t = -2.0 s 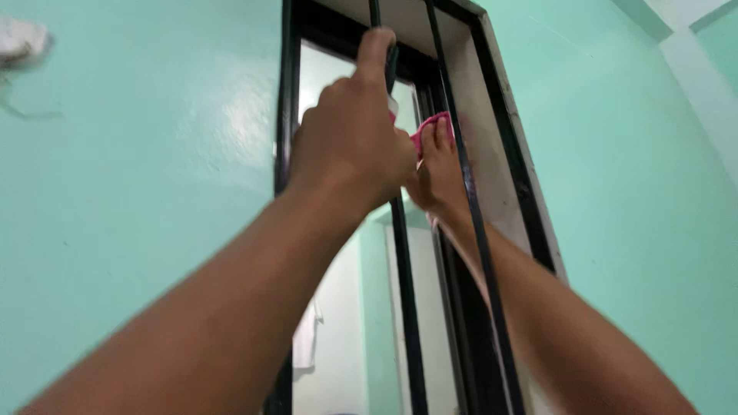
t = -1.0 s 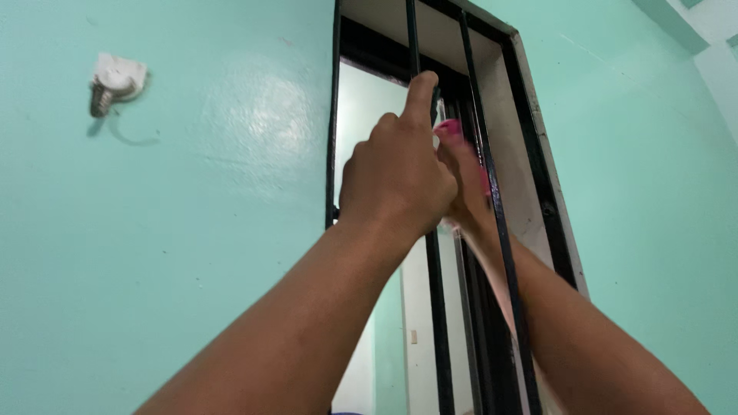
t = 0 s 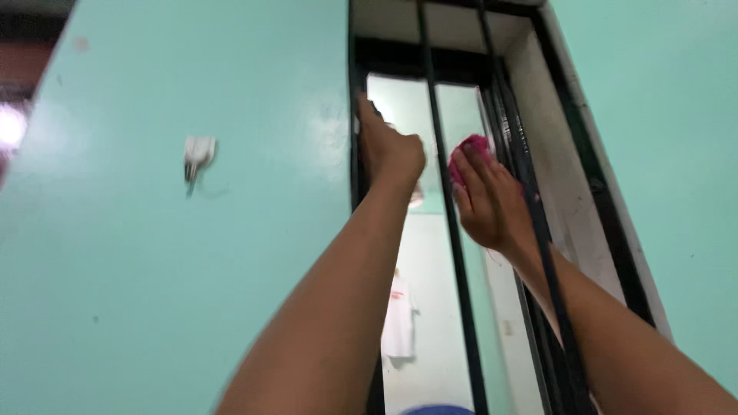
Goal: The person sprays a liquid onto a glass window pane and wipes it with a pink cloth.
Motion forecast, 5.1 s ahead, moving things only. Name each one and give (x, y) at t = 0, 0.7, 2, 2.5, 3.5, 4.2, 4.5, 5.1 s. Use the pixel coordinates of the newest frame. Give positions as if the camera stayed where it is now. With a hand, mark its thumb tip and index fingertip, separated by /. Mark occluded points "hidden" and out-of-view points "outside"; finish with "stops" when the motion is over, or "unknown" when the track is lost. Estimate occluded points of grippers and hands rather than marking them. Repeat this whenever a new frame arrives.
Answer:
pink cloth: (473, 160) (475, 155) (477, 157) (474, 155) (453, 99) (487, 61) (409, 67) (449, 75)
small spray bottle with black nozzle: hidden (407, 83) (382, 137) (389, 164) hidden (391, 150) (409, 150) (396, 164)
left hand: (406, 136)/(355, 80) (408, 91)/(392, 30) (387, 136)/(357, 85) (397, 161)/(353, 108) (404, 162)/(370, 100) (393, 161)/(368, 98) (418, 172)/(387, 109) (406, 172)/(370, 117)
right hand: (456, 183)/(457, 153) (459, 178)/(465, 145) (462, 176)/(468, 144) (459, 172)/(467, 140) (438, 109)/(437, 98) (479, 71)/(485, 58) (416, 88)/(416, 78) (441, 99)/(444, 74)

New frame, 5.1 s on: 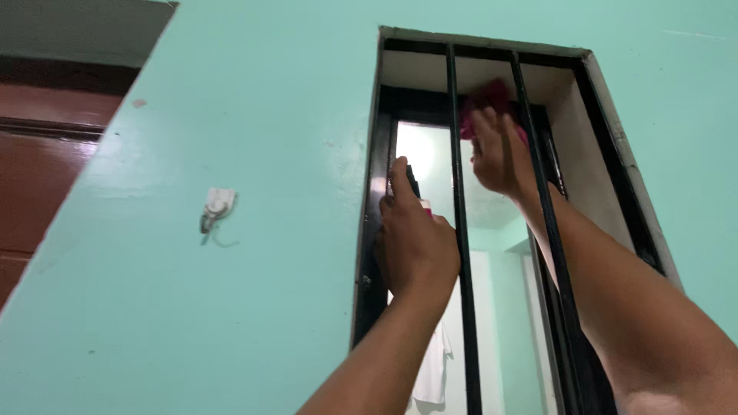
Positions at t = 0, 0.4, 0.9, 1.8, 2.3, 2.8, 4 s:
pink cloth: (489, 111) (538, 107) (542, 187) (536, 89) (511, 59) (530, 115) (500, 183)
left hand: (432, 218)/(396, 161) (436, 217)/(401, 159) (437, 216)/(399, 158) (444, 214)/(408, 154) (442, 213)/(406, 153) (429, 174)/(422, 101) (441, 133)/(450, 59)
right hand: (479, 135)/(483, 109) (517, 140)/(533, 123) (523, 208)/(541, 194) (547, 66)/(540, 71) (508, 92)/(494, 83) (520, 157)/(515, 149) (422, 166)/(443, 138)

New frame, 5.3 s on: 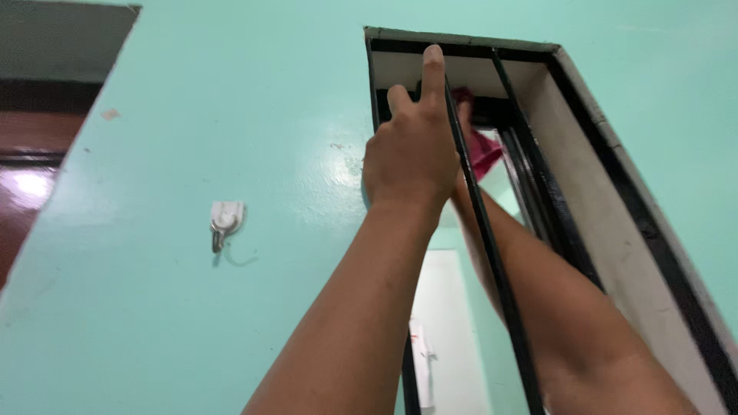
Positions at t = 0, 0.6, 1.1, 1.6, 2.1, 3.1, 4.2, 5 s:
pink cloth: (476, 141) (487, 147) (475, 170) (462, 193) (473, 172) (494, 135) (440, 220) (454, 196)
left hand: (431, 122)/(423, 43) (420, 125)/(409, 37) (416, 111)/(395, 22) (417, 111)/(401, 44) (429, 118)/(400, 53) (428, 109)/(396, 42) (413, 98)/(412, 96) (412, 123)/(388, 51)
right hand: (409, 135)/(423, 124) (417, 140)/(427, 127) (381, 181)/(386, 169) (387, 202)/(397, 180) (401, 174)/(420, 158) (427, 148)/(445, 140) (378, 252)/(393, 238) (389, 215)/(403, 215)

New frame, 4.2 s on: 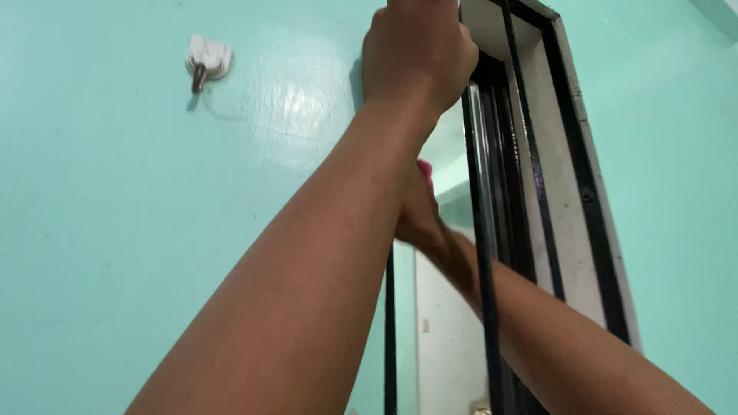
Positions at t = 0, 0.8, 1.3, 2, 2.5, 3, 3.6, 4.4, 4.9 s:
pink cloth: (426, 173) (445, 153) (450, 144) (457, 132) (497, 122) (497, 79) (500, 134) (524, 203) (508, 187)
left hand: (445, 33)/(443, 31) (437, 60)/outside (434, 53)/outside (421, 60)/outside (422, 88)/outside (429, 96)/(422, 43) (419, 83)/(424, 43) (452, 72)/(453, 80) (453, 78)/(450, 92)
right hand: (358, 189)/(372, 181) (378, 155)/(388, 161) (384, 137)/(393, 142) (469, 110)/(455, 106) (488, 133)/(483, 123) (478, 104)/(488, 52) (489, 171)/(487, 120) (505, 210)/(489, 186) (462, 187)/(463, 155)

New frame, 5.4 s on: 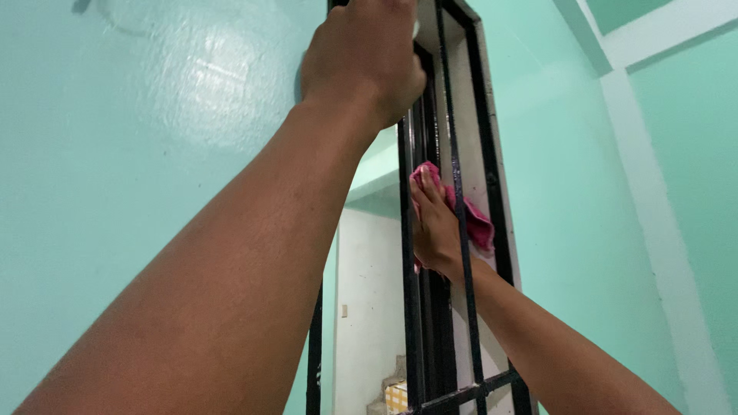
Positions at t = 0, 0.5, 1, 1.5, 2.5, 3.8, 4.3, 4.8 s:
pink cloth: (450, 207) (454, 163) (447, 154) (437, 171) (420, 198) (423, 141) (418, 126) (415, 127)
small spray bottle with black nozzle: hidden hidden hidden hidden hidden (390, 67) (393, 48) (396, 31)
left hand: (386, 60)/(395, 39) (393, 59)/outside (379, 53)/outside (385, 35)/outside (382, 79)/(393, 51) (379, 96)/(428, 12) (381, 68)/outside (394, 74)/outside
right hand: (417, 202)/(417, 174) (415, 150)/(432, 128) (408, 143)/(414, 114) (391, 140)/(378, 129) (373, 205)/(374, 154) (338, 152)/(345, 131) (357, 130)/(356, 105) (357, 113)/(363, 106)

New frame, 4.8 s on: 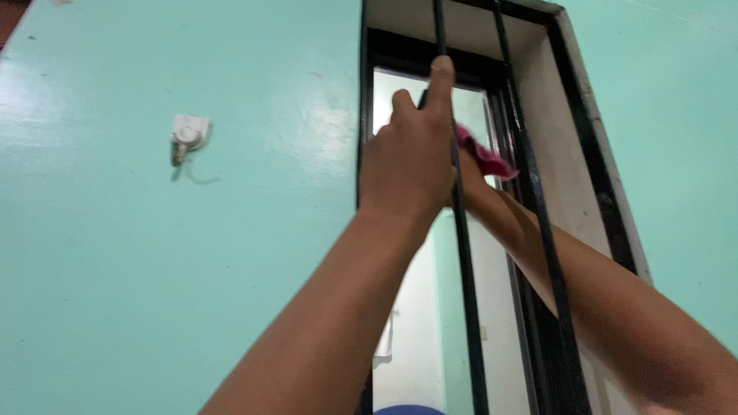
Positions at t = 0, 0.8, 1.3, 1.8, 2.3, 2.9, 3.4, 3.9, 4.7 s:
pink cloth: (479, 153) (574, 226) (680, 374) (595, 309) (610, 284) (590, 181) (532, 215) (550, 161) (534, 106)
small spray bottle with black nozzle: (422, 108) (412, 157) outside (366, 300) hidden hidden hidden (427, 76) hidden
left hand: (432, 140)/(436, 57) (414, 163)/(382, 38) outside/(334, 274) (393, 298)/(326, 165) (359, 172)/(343, 33) (361, 114)/outside (412, 94)/outside (428, 92)/outside (429, 101)/outside
right hand: (418, 158)/(423, 147) (574, 182)/(555, 171) (687, 323)/(641, 270) (607, 242)/(592, 204) (623, 206)/(608, 161) (611, 133)/(607, 97) (566, 151)/(537, 152) (514, 117)/(505, 124) (424, 118)/(421, 89)

